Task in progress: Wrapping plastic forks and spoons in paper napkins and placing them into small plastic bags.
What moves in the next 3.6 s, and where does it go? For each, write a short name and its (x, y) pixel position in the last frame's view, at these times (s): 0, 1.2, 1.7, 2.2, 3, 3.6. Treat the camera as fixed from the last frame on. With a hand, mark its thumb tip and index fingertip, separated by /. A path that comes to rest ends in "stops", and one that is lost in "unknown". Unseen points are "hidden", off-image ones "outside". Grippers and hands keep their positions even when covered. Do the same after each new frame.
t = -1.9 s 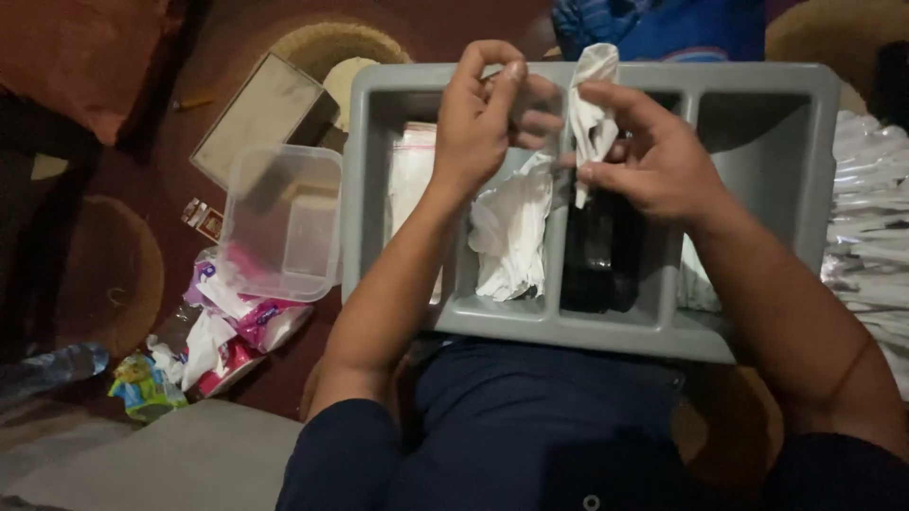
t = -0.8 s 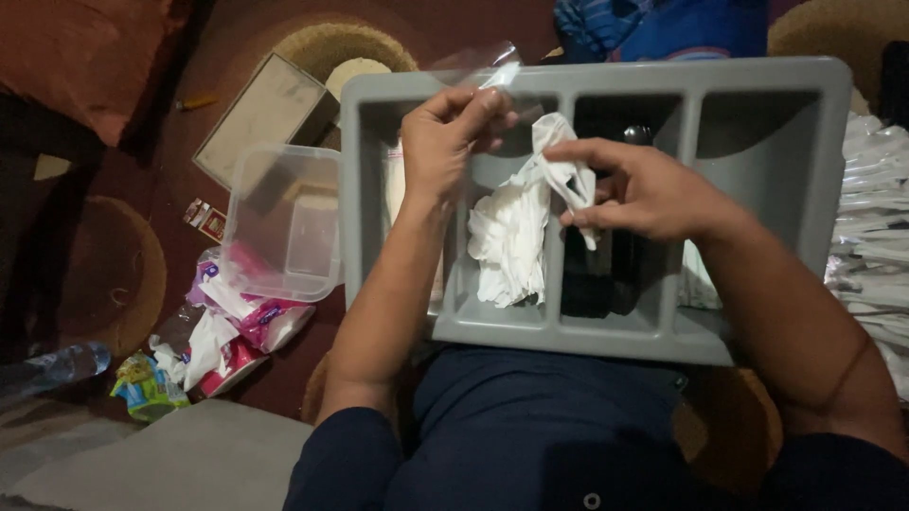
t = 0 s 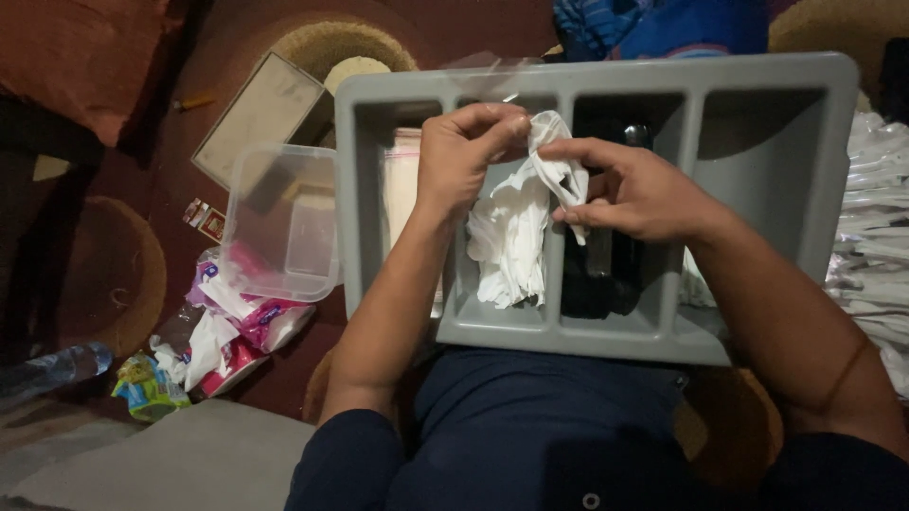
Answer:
cutlery wrapped in white napkin: (560, 168) (548, 131) (543, 127) (511, 103) (508, 109) (490, 96)
small clear plastic bag: (497, 94) (509, 83) (495, 85) (469, 83) (501, 103) (496, 99)
left hand: (524, 122)/(518, 116) (541, 143)/(532, 122) (563, 146)/(550, 141) (548, 115)/(525, 133) (566, 133)/(550, 149) (551, 132)/(537, 147)
right hand: (572, 215)/(544, 146) (582, 178)/(593, 143) (576, 172)/(606, 120) (577, 166)/(583, 149) (580, 163)/(581, 148) (581, 157)/(587, 145)

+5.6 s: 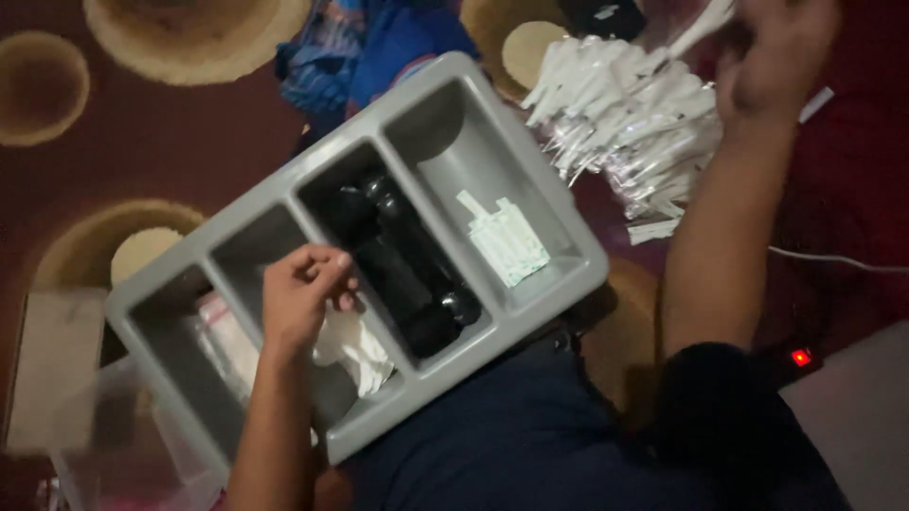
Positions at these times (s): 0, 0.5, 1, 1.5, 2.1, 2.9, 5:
left hand: (342, 262)/(346, 263) (340, 256)/(341, 258) (351, 261)/(355, 264) (330, 268)/(333, 273) (333, 259)/(333, 256) (340, 253)/(333, 253) (412, 239)/(413, 240)
right hand: (750, 13)/outside (690, 101)/(710, 63) (406, 54)/(414, 35) (311, 191)/(295, 156) (321, 191)/(297, 148) (640, 72)/(656, 64) unknown

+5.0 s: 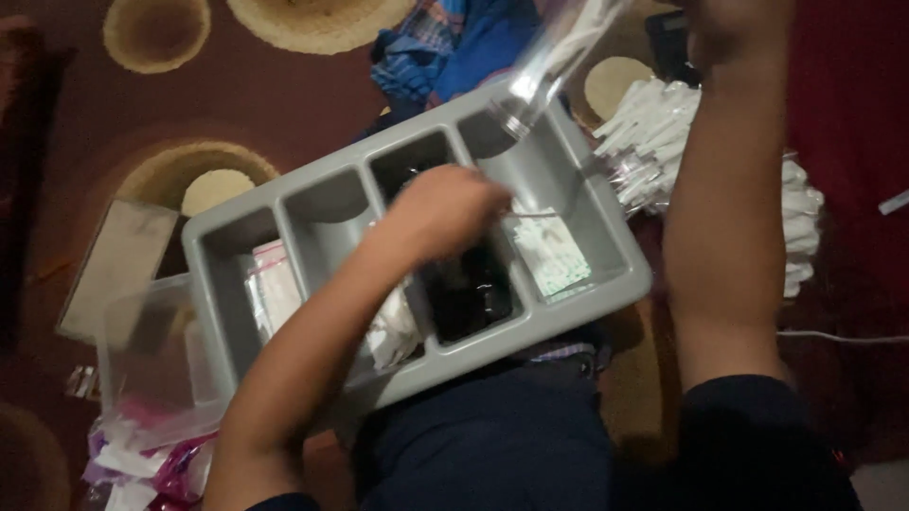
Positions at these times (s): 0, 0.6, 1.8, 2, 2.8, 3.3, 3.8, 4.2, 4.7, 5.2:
cutlery wrapped in white napkin: hidden (500, 57) (430, 124) (431, 127) (387, 99) (398, 104) (402, 103) (416, 87) (439, 53) (731, 19)
small clear plastic bag: hidden (489, 69) (425, 130) (425, 131) (384, 113) (395, 116) (398, 114) (412, 99) (433, 67) (717, 27)
paper-wrapped toothpick: (528, 214) (397, 173) (404, 163) (405, 164) (371, 148) (382, 142) (388, 142) (395, 148) (407, 124) (721, 23)
left hand: (492, 211)/(492, 213) (381, 203)/(381, 197) (395, 191)/(365, 181) (396, 191)/(372, 176) (370, 181)/(361, 182) (379, 187)/(370, 186) (385, 190)/(368, 181) (363, 194)/(359, 171) (370, 191)/(371, 184) (406, 210)/(403, 198)

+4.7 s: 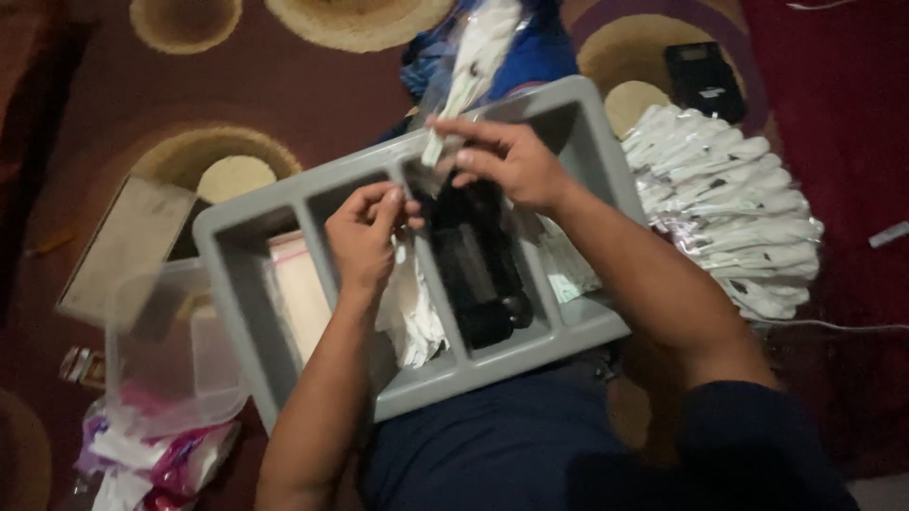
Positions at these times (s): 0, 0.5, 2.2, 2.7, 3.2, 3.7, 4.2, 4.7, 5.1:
cutlery wrapped in white napkin: (476, 64) (756, 57) (621, 108) stops
small clear plastic bag: (469, 77) (744, 63) (620, 109) stops
paper-wrapped toothpick: (442, 131) (747, 61) hidden hidden hidden hidden hidden hidden hidden
left hand: (396, 194)/(397, 188) (432, 216)/(428, 204) (431, 216)/(426, 214) (437, 216)/(430, 214) (432, 223)/(431, 217) (430, 226)/(430, 215) (438, 221)/(435, 213) (439, 221)/(435, 214) (366, 189)/(365, 180)
right hand: (465, 157)/(448, 124) (782, 75)/(775, 55) unknown

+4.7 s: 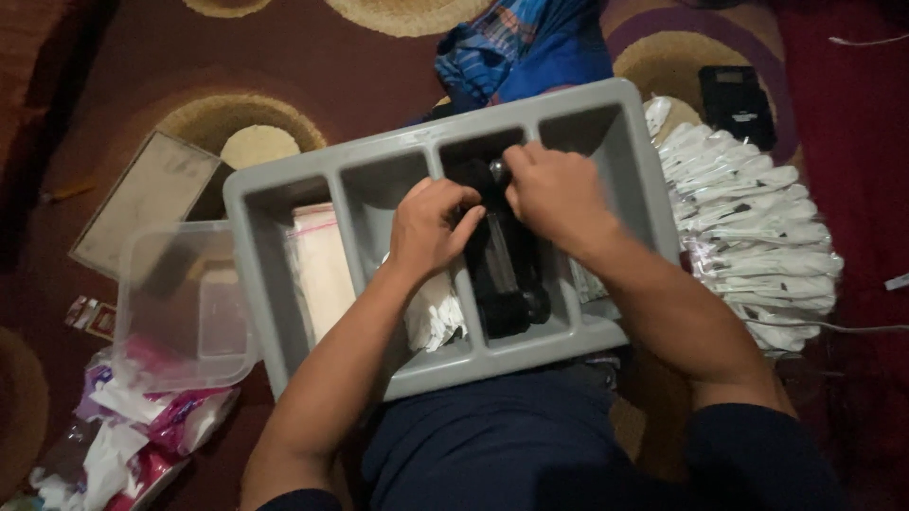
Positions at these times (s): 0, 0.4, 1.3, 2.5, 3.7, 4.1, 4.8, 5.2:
black plastic fork and spoon: hidden (550, 186) (548, 149) (525, 155) (529, 154) (532, 161) (455, 207) (462, 207)
white paper napkin: hidden (430, 253) (414, 218) (460, 198) (498, 207) (455, 196) (423, 182) (437, 160)
left hand: (480, 211)/(477, 203) (419, 171)/(418, 162) (402, 210)/(408, 198) (406, 187)/(394, 162) (442, 202)/(439, 186) (390, 170)/(381, 149) (414, 148)/(420, 144) (447, 178)/(433, 128)
right hand: (519, 178)/(519, 164) (563, 164)/(542, 150) (536, 146)/(537, 125) (502, 191)/(502, 163) (505, 183)/(508, 172) (519, 190)/(513, 169) (471, 217)/(467, 190) (466, 195)/(476, 180)

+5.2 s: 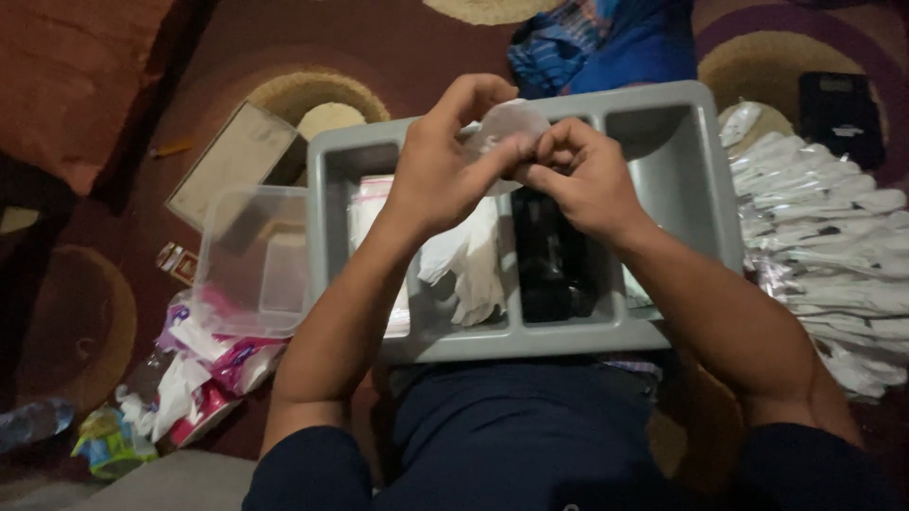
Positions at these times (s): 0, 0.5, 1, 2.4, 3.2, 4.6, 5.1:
black plastic fork and spoon: (524, 184) (536, 182) (551, 177) (485, 140) (532, 185) (552, 216) (556, 210)
white paper napkin: (508, 133) (538, 132) (557, 148) (487, 109) (544, 135) (567, 171) (558, 150)
left hand: (516, 149)/(509, 100) (517, 171)/(539, 90) (527, 147)/(556, 65) (440, 104)/(415, 35) (531, 143)/(570, 60) (564, 148)/(590, 116) (544, 127)/(539, 81)
right hand: (529, 176)/(542, 161) (546, 187)/(583, 86) (561, 175)/(551, 173) (561, 178)/(557, 137) (549, 199)/(536, 139) (539, 187)/(545, 178) (548, 182)/(549, 155)

